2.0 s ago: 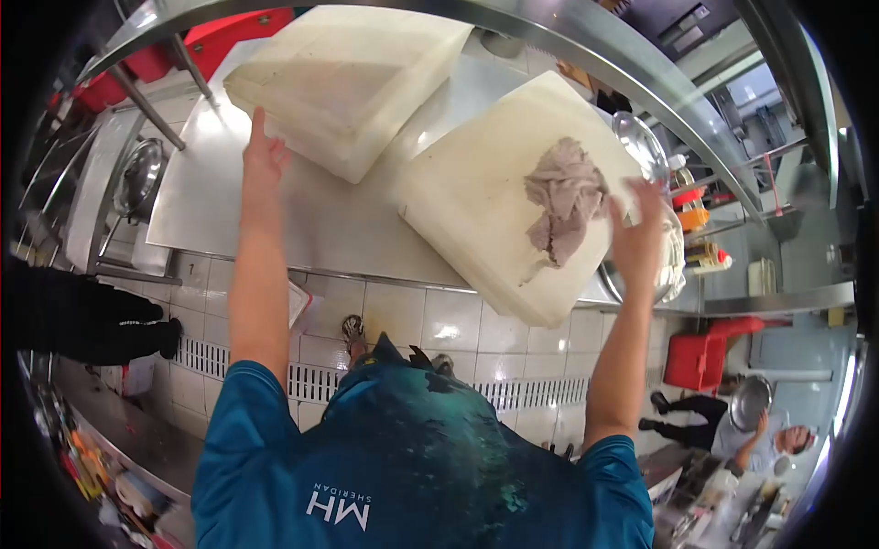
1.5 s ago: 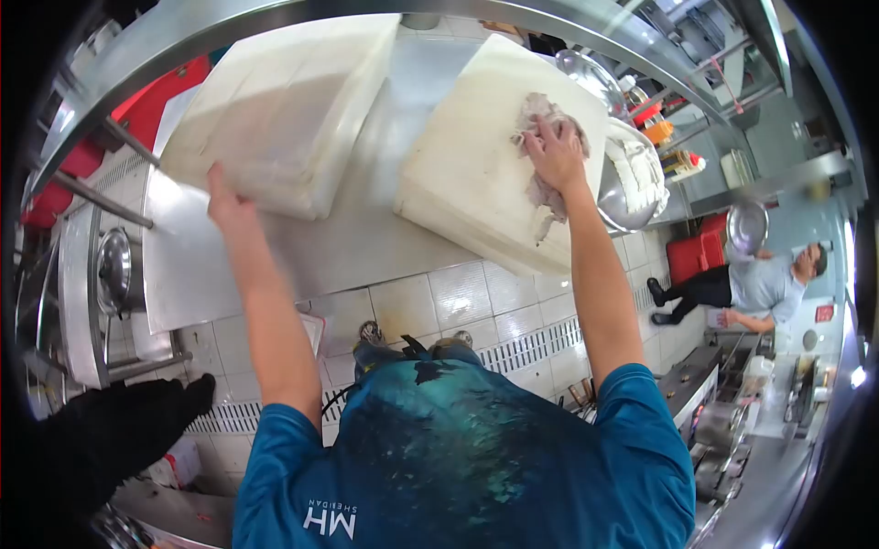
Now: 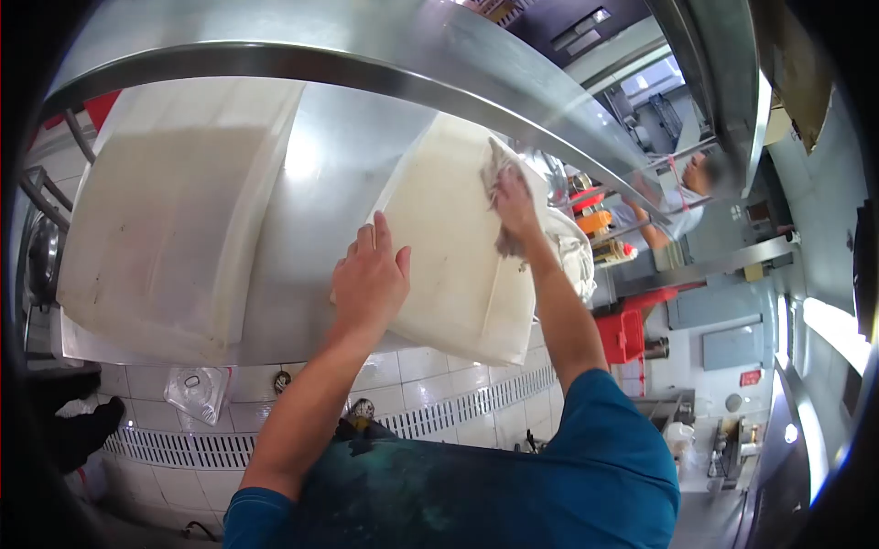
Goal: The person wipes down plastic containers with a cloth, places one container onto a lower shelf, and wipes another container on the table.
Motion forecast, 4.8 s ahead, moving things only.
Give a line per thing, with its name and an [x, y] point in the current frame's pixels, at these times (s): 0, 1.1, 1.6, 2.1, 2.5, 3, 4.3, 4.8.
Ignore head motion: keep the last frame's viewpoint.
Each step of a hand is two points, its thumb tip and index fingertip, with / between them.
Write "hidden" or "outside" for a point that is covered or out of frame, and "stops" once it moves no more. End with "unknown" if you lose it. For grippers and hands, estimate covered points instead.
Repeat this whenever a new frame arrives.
grey-beige cleaning cloth: [503, 189] [405, 250] [399, 243] [455, 293] [477, 253] [506, 186] [495, 205] [519, 228]
cream-white plastic container: [457, 240] [438, 230] [448, 240] [469, 250] [476, 252] [456, 250] [459, 257] [457, 258]
left hand: [402, 251]/[377, 218] [367, 267]/[353, 222] [352, 261]/[347, 232] [366, 273]/[372, 251] [383, 269]/[390, 241] [444, 281]/[443, 243] [419, 278]/[419, 239] [421, 280]/[422, 241]
right hand: [492, 191]/[499, 170] [427, 272]/[414, 233] [412, 266]/[403, 224] [434, 320]/[437, 287] [457, 251]/[465, 220] [485, 186]/[499, 159] [483, 199]/[484, 179] [500, 212]/[500, 185]

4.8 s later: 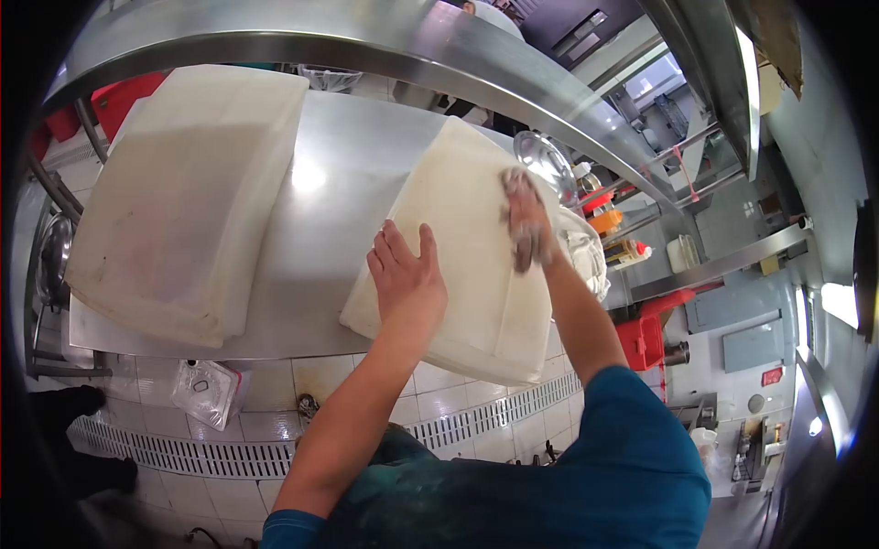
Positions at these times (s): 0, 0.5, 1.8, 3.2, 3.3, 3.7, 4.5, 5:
grey-beige cleaning cloth: [522, 217] [484, 304] [506, 202] [488, 283] [471, 315] [456, 334] [451, 337] [445, 347]
cream-white plastic container: [460, 250] [455, 244] [453, 244] [459, 256] [455, 255] [445, 259] stops
right hand: [503, 203]/[501, 176] [482, 294]/[468, 263] [495, 171]/[496, 153] [478, 271]/[474, 245] [469, 311]/[463, 282] [452, 338]/[441, 311] [449, 331]/[441, 304] [451, 348]/[443, 327]

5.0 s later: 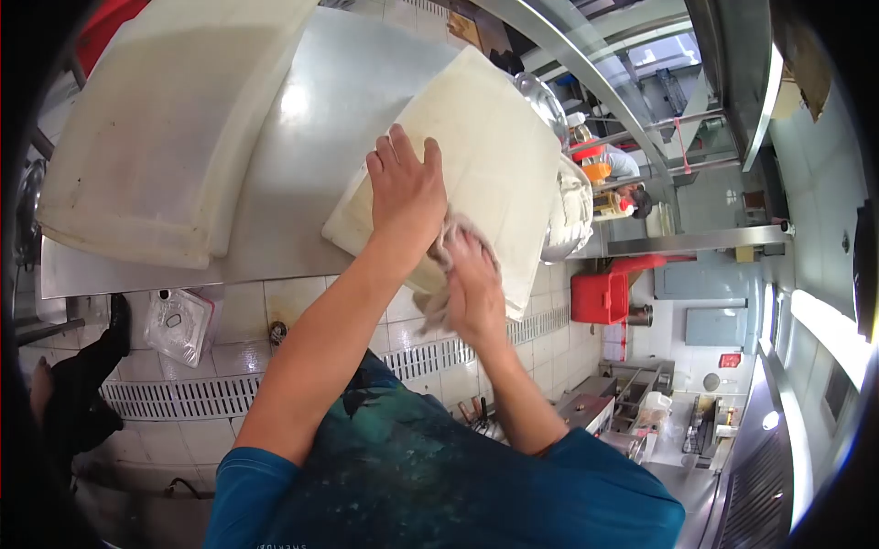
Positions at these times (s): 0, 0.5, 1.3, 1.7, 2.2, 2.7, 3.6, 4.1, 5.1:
grey-beige cleaning cloth: [450, 268] [454, 252] [506, 186] [519, 136] [487, 223] [482, 209] [493, 188] [486, 196] [501, 224]
cream-white plastic container: [460, 178] [453, 180] [464, 178] [455, 178] [472, 171] [471, 177] [451, 187] [451, 183] [479, 168]
right hand: [457, 269]/[450, 247] [462, 241]/[457, 209] [493, 201]/[498, 179] [512, 126]/[512, 125] [482, 228]/[476, 218] [484, 209]/[478, 200] [486, 179]/[492, 177] [475, 186]/[479, 176] [505, 246]/[491, 229]

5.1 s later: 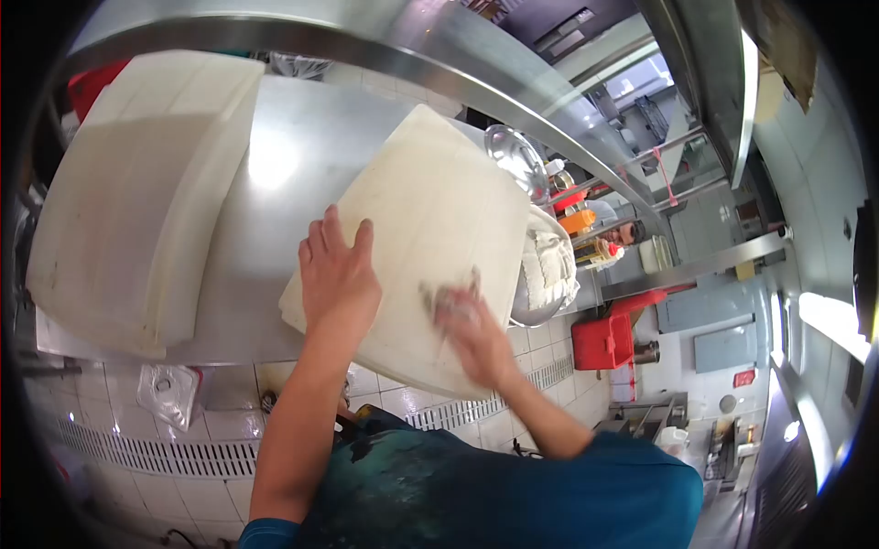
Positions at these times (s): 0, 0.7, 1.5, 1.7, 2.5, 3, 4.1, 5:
grey-beige cleaning cloth: [450, 306] [493, 294] [486, 359] [501, 283] [503, 232] [408, 231] [432, 162] [353, 252]
cream-white plastic container: [419, 250] [446, 248] [457, 256] [446, 253] [432, 243] [436, 245] [421, 250] [412, 267]
left hand: [355, 261]/[361, 224] [358, 250]/[366, 218] [369, 244]/[372, 217] [373, 246]/[374, 219] [364, 254]/[370, 221] [359, 257]/[364, 220] [362, 260]/[365, 217] [362, 338]/[301, 275]
right hand: [457, 330]/[439, 313] [500, 307]/[491, 291] [484, 376]/[481, 358] [505, 289]/[500, 270] [508, 236]/[499, 218] [419, 254]/[399, 239] [436, 174]/[425, 168] [375, 280]/[338, 256]

